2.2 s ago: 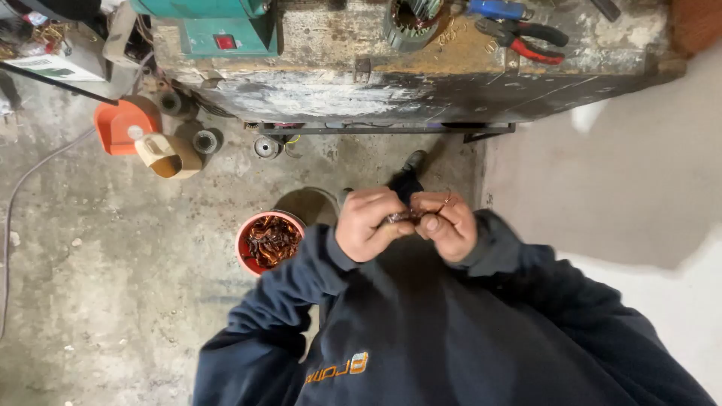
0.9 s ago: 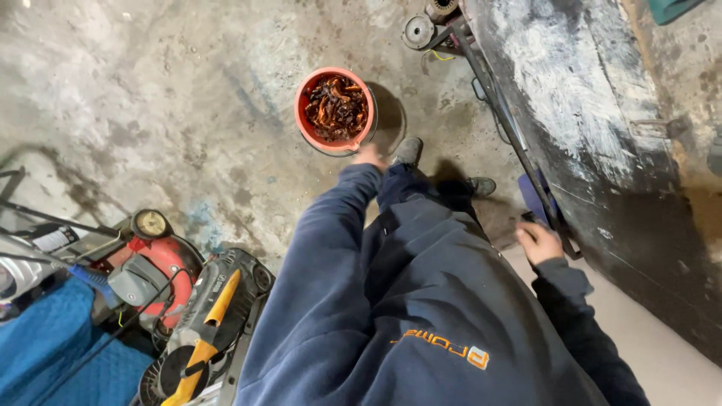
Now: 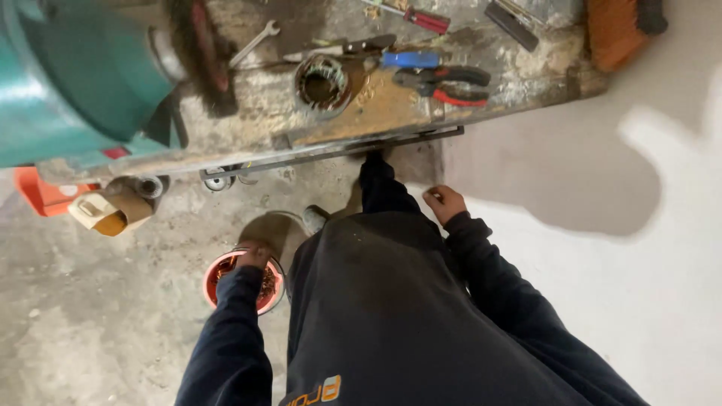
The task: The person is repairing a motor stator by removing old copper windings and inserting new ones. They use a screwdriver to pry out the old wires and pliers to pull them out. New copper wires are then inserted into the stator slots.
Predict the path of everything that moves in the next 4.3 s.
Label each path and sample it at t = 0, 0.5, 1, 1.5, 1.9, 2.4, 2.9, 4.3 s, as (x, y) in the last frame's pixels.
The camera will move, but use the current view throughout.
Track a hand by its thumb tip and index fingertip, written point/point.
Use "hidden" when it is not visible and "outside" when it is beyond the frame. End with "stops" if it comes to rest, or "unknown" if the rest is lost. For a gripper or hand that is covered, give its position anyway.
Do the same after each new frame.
cylindrical motor stator: (323, 86) (295, 107) (274, 123) (278, 118) (274, 80) stops
U-shaped copper winding bundle: hidden hidden hidden (325, 139) (316, 126) (309, 105) (335, 112) (319, 90)
left hand: (268, 253)/(274, 243) (310, 156)/(272, 132) (311, 138)/(264, 108) (306, 146)/(258, 101) (313, 148)/(320, 153) (293, 99)/(291, 73) (338, 113)/(330, 95) (328, 100)/(321, 82)
right hand: (425, 195)/(428, 193) (337, 149)/(319, 122) (305, 171)/(322, 152) (337, 150)/(360, 139) (334, 125)/(330, 119) (338, 105)/(326, 106) (351, 120)/(345, 120) (370, 100)/(378, 88)

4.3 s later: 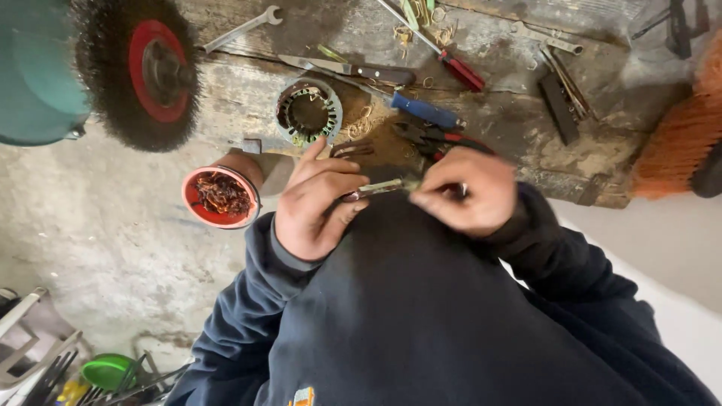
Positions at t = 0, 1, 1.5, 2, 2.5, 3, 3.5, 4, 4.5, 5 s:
U-shaped copper winding bundle: (359, 189) (390, 209) (396, 235) (391, 234) (388, 232) (401, 239) (403, 240) (398, 238) (390, 216) (396, 233)
olive insulation strip: (411, 184) (493, 107) stops
left hand: (366, 203)/(363, 183) (376, 241)/(382, 232) (390, 251)/(390, 236) (391, 249)/(382, 232) (390, 243)/(383, 230) (392, 251)/(381, 234) (393, 252)/(386, 236) (386, 251)/(380, 233) (378, 255)/(386, 245) (370, 262)/(377, 268)
right hand: (415, 198)/(428, 188) (410, 239)/(410, 229) (419, 254)/(410, 242) (403, 248)/(411, 237) (388, 247)/(420, 230) (425, 225)/(423, 215) (418, 246)/(410, 229) (402, 221)/(409, 213) (409, 239)/(416, 231) (509, 116)/(516, 97)

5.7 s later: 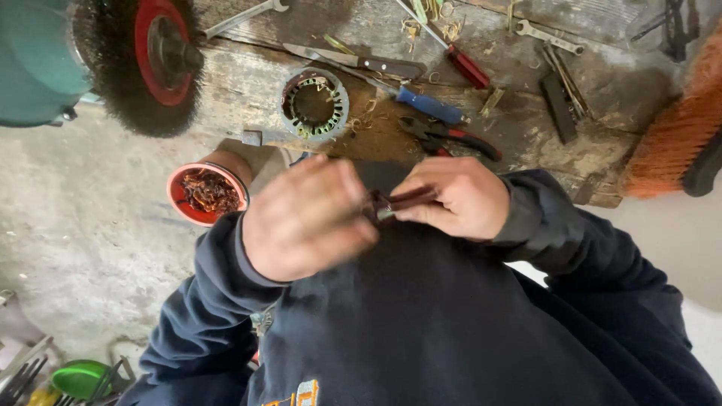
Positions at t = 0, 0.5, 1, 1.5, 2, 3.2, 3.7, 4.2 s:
U-shaped copper winding bundle: (397, 203) (393, 231) (394, 223) (370, 192) (358, 157) (312, 167) (263, 216) hidden
pale green insulation strip: (386, 212) (398, 203) (407, 196) (390, 173) (379, 140) (447, 48) stops
left hand: (369, 237)/(382, 242) (366, 217)/(384, 200) (356, 223)/(381, 214) (372, 184)/(361, 178) (349, 184)/(353, 174) (296, 187)/(303, 179) (271, 220)/(266, 222) (274, 203)/(269, 201)
right hand: (404, 221)/(395, 205) (408, 203)/(390, 187) (398, 187)/(393, 190) (397, 170)/(400, 162) (402, 141)/(406, 135) (381, 183)/(371, 160) (385, 183)/(374, 162) (390, 182)/(379, 158)

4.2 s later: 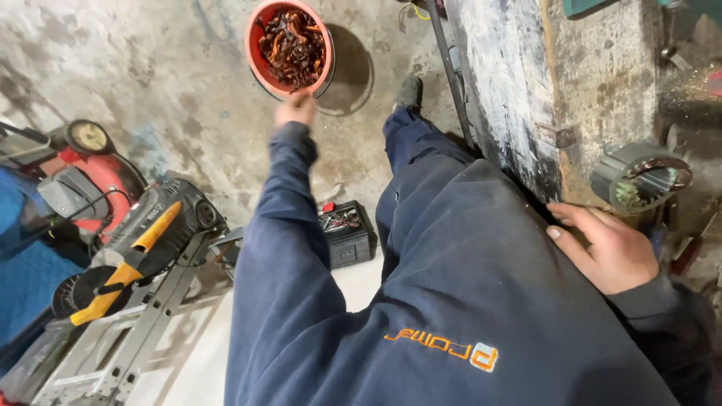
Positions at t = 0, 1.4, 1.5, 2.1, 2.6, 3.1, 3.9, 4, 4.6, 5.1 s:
cylindrical motor stator: (641, 178) (662, 170) (665, 175) (691, 190) (625, 176) (668, 181) (702, 169) (698, 167) (705, 164) (708, 170)
red-handled screwdriver: (690, 248) (690, 248) (690, 248) (690, 248) outside (702, 192) (669, 251) (671, 251) (645, 249) (641, 250)
left hand: (312, 98)/(306, 90) (589, 171)/(623, 116) (589, 174)/(625, 122) (573, 190)/(648, 147) (544, 187)/(607, 126) (590, 197)/(635, 122) (623, 185)/(681, 95) (621, 183)/(677, 97) (615, 178)/(689, 101) (615, 181)/(696, 107)
right hand: (553, 232)/(555, 205) (608, 168)/(639, 130) (615, 173)/(640, 136) (626, 190)/(644, 169) (698, 203)/(714, 195) (671, 201)/(689, 205) (648, 272)/(664, 256) (652, 273)/(665, 257) (616, 284)/(638, 259) (614, 281)/(635, 256)

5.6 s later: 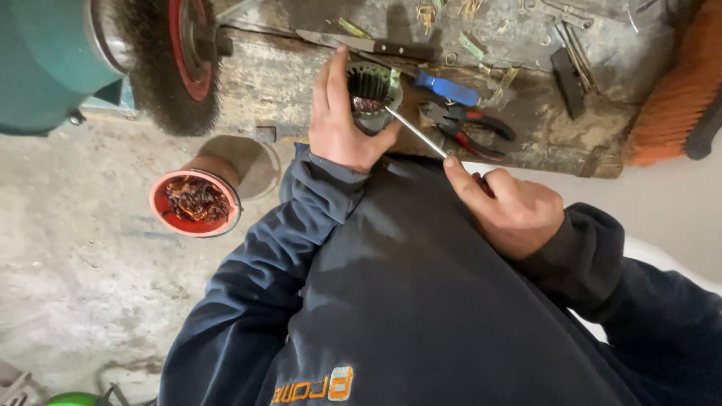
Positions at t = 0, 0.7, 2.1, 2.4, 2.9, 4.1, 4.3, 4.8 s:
cylindrical motor stator: (372, 96) (374, 99) (388, 92) (389, 92) (392, 94) stops
red-handled screwdriver: (447, 158) (441, 161) (502, 151) (493, 156) (484, 156) (452, 95) (462, 81) (465, 91)
left hand: (395, 118)/(337, 49) (391, 132)/(342, 56) (404, 119)/(368, 33) (404, 118)/(371, 32) (405, 119)/(373, 38) (406, 116)/(378, 48) stops
right hand: (481, 190)/(451, 162) (453, 193)/(442, 163) (504, 180)/(496, 143) (491, 181)/(481, 147) (478, 182)/(469, 147) (485, 125)/(501, 126) (502, 110)/(520, 107) (502, 113)/(514, 113)

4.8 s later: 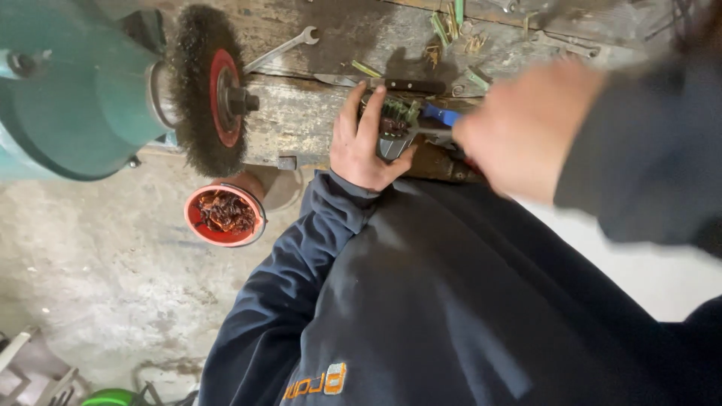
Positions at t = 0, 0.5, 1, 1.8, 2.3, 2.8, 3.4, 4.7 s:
cylindrical motor stator: (394, 125) (395, 128) (385, 133) (395, 140) (401, 138) (395, 137) (398, 145) (388, 149)
red-handled screwdriver: (447, 133) (453, 178) (440, 175) (463, 135) (463, 155) (422, 158) (416, 142) (438, 171)
left hand: (409, 147)/(377, 87) (408, 152)/(389, 87) (393, 157)/(389, 97) (407, 166)/(392, 116) (410, 164)/(400, 98) (396, 169)/(410, 114) (407, 167)/(394, 119) (391, 189)/(370, 105)
right hand: (489, 147)/(504, 144) (471, 208)/(463, 180) (450, 196)/(452, 176) (485, 132)/(475, 133) (508, 178)/(497, 162) (445, 171)/(455, 168) (439, 134)/(437, 137) (487, 189)/(470, 160)

